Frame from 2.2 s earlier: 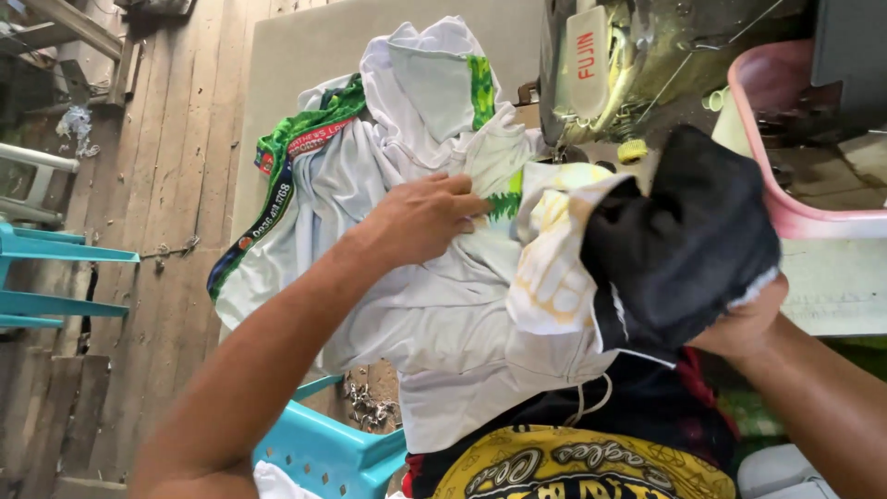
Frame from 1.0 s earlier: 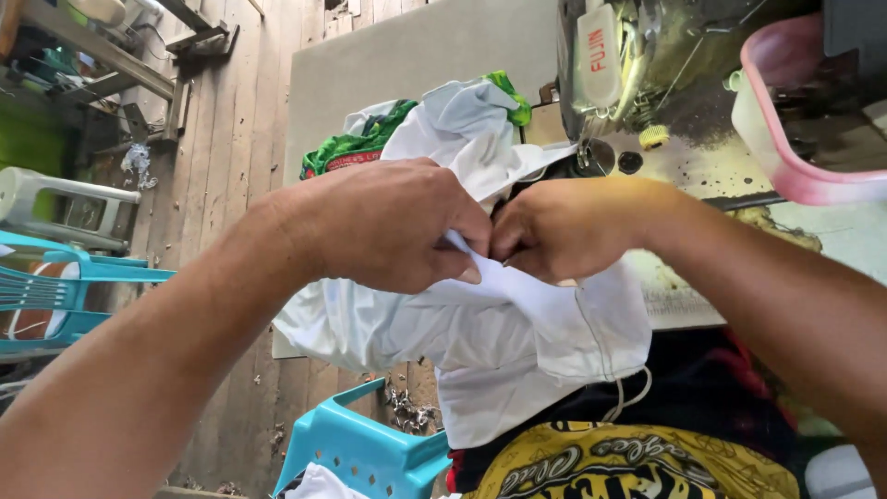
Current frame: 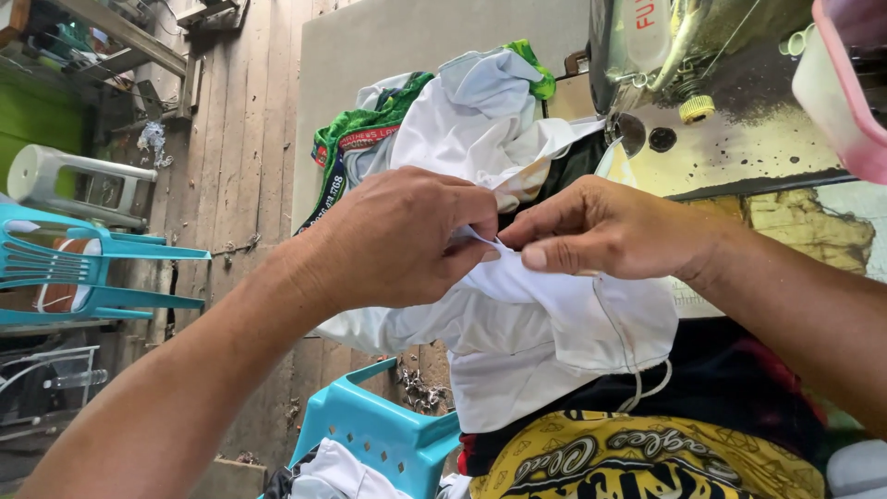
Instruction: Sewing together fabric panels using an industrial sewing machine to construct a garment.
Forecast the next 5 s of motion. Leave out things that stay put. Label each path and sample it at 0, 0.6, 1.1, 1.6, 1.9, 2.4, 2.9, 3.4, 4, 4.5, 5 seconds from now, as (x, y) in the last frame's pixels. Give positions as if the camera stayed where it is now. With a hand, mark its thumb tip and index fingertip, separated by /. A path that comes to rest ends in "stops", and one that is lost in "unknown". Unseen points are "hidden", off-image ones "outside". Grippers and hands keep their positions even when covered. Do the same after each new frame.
white jersey with green trim: (478, 270) (470, 211) (522, 219) (467, 138) (453, 158) (452, 169) (466, 174) (474, 168) (476, 173) (466, 183) (443, 169)
black and yellow-patterned fabric panel: (568, 169) (595, 172) (631, 138) (595, 98) (563, 110) (516, 129) (496, 161) (554, 227) (560, 232) (604, 231) (594, 221)
left hand: (485, 245)/(480, 244) (519, 305)/(504, 278) (477, 255)/(465, 278) (409, 116)/(422, 127) (399, 156)/(416, 163) (411, 185)/(405, 199) (455, 221)/(417, 238) (484, 321)/(440, 342) (488, 396)/(495, 391) (555, 431)/(531, 411) (581, 164)/(570, 158)
right hand: (526, 263)/(486, 256) (514, 280)/(513, 277) (616, 383)/(635, 357) (465, 276)/(447, 251) (518, 221)/(525, 165) (536, 211)/(530, 188) (577, 245)/(564, 204) (611, 211)/(596, 210) (596, 206)/(578, 198) (619, 244)/(620, 250) (624, 252)/(628, 260)

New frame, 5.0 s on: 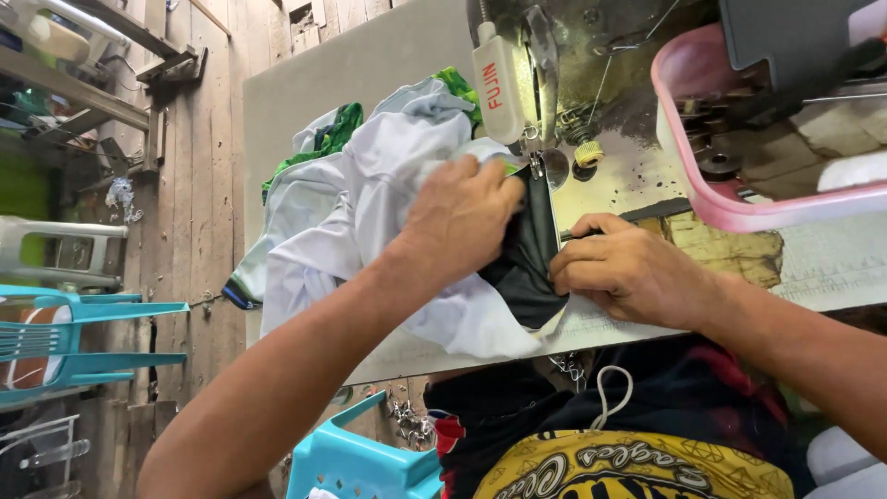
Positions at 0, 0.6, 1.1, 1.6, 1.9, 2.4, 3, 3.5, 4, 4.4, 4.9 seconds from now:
white jersey with green trim: (374, 222) (381, 220) (378, 211) (379, 214) (379, 218) (379, 220) (359, 201) (356, 201) (379, 218) (379, 225) (371, 220)
black and yellow-patterned fabric panel: (527, 256) (524, 251) (528, 249) (528, 256) (530, 258) (532, 251) (527, 220) (516, 196) (530, 225) (536, 225) (525, 214)
left hand: (508, 202)/(499, 196) (526, 187)/(518, 164) (501, 221)/(537, 211) (514, 234)/(546, 217) (514, 244)/(546, 222) (506, 251)/(539, 223) (506, 196)/(535, 172) (484, 182)/(506, 152) (469, 381)/(501, 376) (524, 289)/(523, 248) (486, 246)/(498, 226)
right hand: (556, 285)/(561, 292) (557, 278)/(556, 287) (557, 283)/(558, 294) (557, 282)/(561, 299) (556, 287)/(561, 297) (569, 290)/(567, 292) (563, 236)/(552, 239) (557, 207)/(542, 199) (565, 207)/(552, 212) (571, 263)/(565, 270) (569, 269)/(561, 260)

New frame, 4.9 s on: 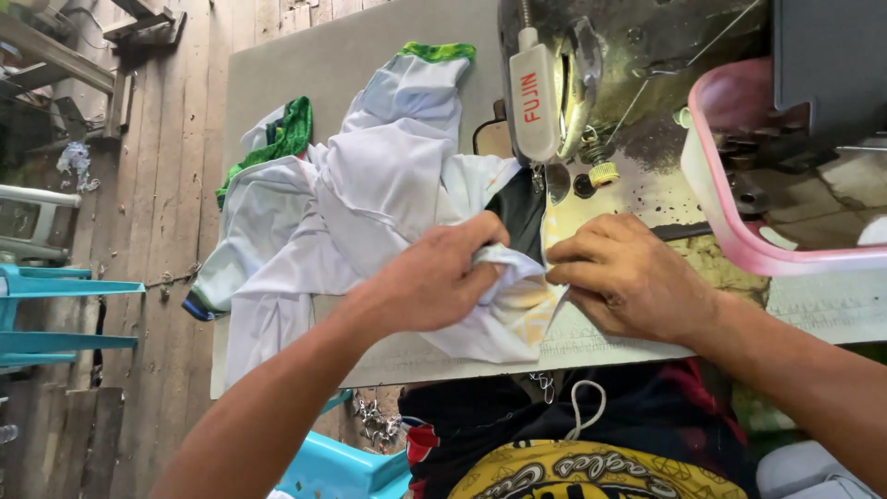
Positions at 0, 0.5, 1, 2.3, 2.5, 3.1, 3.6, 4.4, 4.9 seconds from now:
white jersey with green trim: (360, 222) (351, 219) (353, 215) (358, 213) (352, 204) (360, 206) (358, 206) (354, 199) (333, 219)
black and yellow-patterned fabric panel: (521, 229) (510, 208) (503, 217) (507, 215) (508, 209) (508, 204) (512, 197) (509, 175) (491, 191)
left hand: (480, 259)/(494, 239) (452, 224)/(454, 209) (505, 300)/(500, 294) (480, 295)/(530, 299) (458, 264)/(516, 267) (533, 264)/(564, 264) (541, 270)/(525, 234) (525, 237)/(522, 204) (437, 190)/(441, 175)
right hand: (560, 287)/(552, 277) (557, 298)/(545, 280) (554, 304)/(542, 255) (562, 268)/(543, 221) (550, 224)/(524, 194) (546, 252)/(537, 238) (545, 254)/(533, 242) (554, 233)/(547, 216) (481, 312)/(476, 270)

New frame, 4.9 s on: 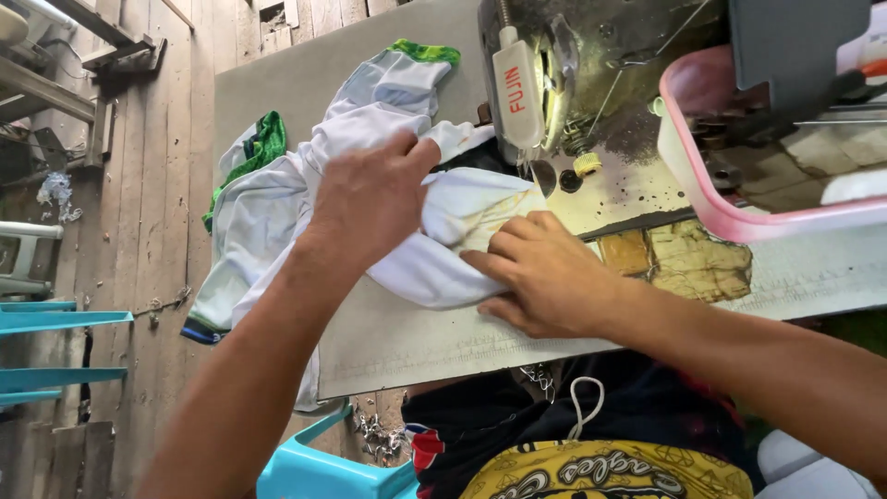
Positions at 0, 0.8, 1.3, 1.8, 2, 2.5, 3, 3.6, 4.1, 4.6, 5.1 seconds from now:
white jersey with green trim: (333, 222) (357, 206) (363, 209) (364, 207) (362, 206) (362, 191) (354, 194) (387, 239) (373, 238) stops
black and yellow-patterned fabric panel: (485, 187) (505, 186) (499, 203) (510, 206) (507, 192) (517, 206) (512, 195) (530, 234) (519, 211) (512, 210) (508, 217)
left hand: (432, 189)/(436, 173) (509, 248)/(506, 240) (526, 281)/(525, 274) (541, 281)/(537, 280) (545, 261)/(539, 227) (537, 246)/(533, 209) (515, 233)/(512, 197) (550, 336)/(514, 346) (511, 295)/(522, 230) (514, 259)/(516, 264) (519, 292)/(508, 280)
right hand: (482, 306)/(475, 265) (543, 310)/(550, 305) (554, 287)/(546, 255) (554, 254)/(547, 251) (548, 261)/(546, 257) (547, 244)/(545, 246) (549, 218)/(542, 208) (549, 317)/(536, 306) (556, 305)/(543, 298) (563, 310)/(551, 299) (567, 329)/(551, 306)

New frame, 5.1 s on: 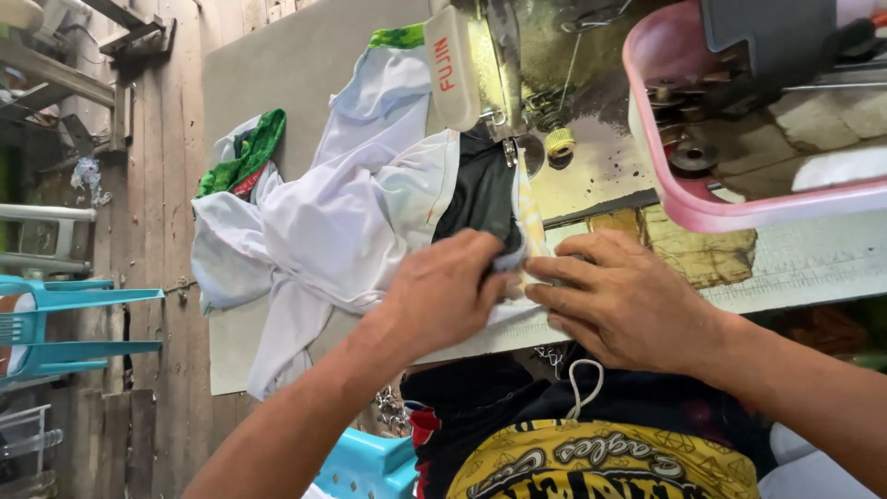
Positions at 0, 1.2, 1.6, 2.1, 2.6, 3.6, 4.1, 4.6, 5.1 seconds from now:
white jersey with green trim: (340, 222) (350, 218) (349, 221) (348, 221) (347, 216) (327, 206) (313, 222) (351, 248) (353, 240)
black and yellow-patterned fabric panel: (485, 201) (494, 194) (491, 207) (494, 205) (491, 210) (472, 155) (441, 140) (489, 200) (485, 188)
left hand: (499, 278)/(489, 266) (476, 267)/(478, 267) (515, 304)/(516, 299) (530, 287)/(525, 293) (518, 306)/(522, 297) (513, 231)/(510, 182) (433, 208)/(427, 179) (536, 341)/(506, 342) (472, 232)/(456, 184)
right hand: (543, 318)/(529, 294) (552, 321)/(538, 289) (557, 315)/(544, 284) (557, 320)/(546, 285) (565, 290)/(538, 242) (557, 268)/(530, 193) (550, 236)/(524, 167) (545, 317)/(520, 305) (549, 311)/(531, 288)

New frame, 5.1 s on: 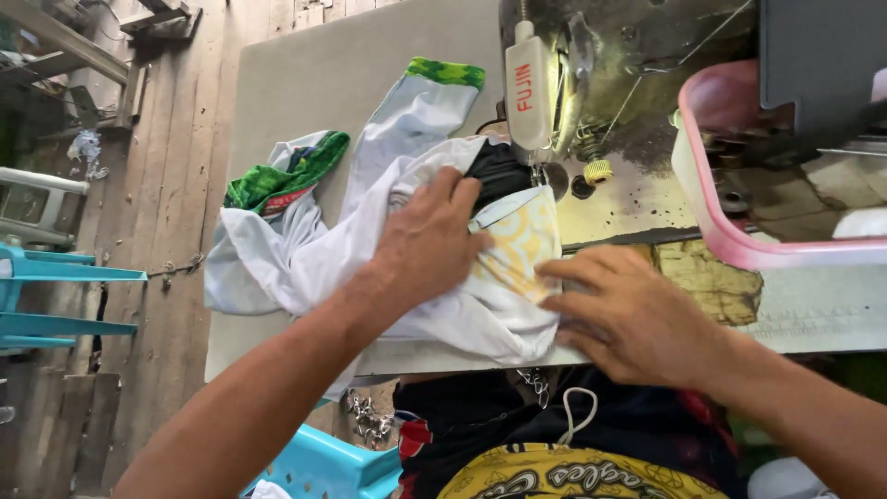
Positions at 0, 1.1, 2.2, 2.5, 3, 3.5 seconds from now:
black and yellow-patterned fabric panel: (507, 208) (500, 191) (497, 200) (492, 193) (497, 194) (503, 193)
left hand: (488, 248)/(478, 201) (459, 213)/(459, 175) (495, 249)/(505, 233) (478, 253)/(494, 242) (503, 246)/(488, 218) (483, 245)/(481, 252)
right hand: (558, 332)/(543, 307) (550, 275)/(546, 269) (554, 284)/(547, 283) (551, 254)/(527, 236) (532, 217)/(528, 215) (525, 244)/(515, 241)

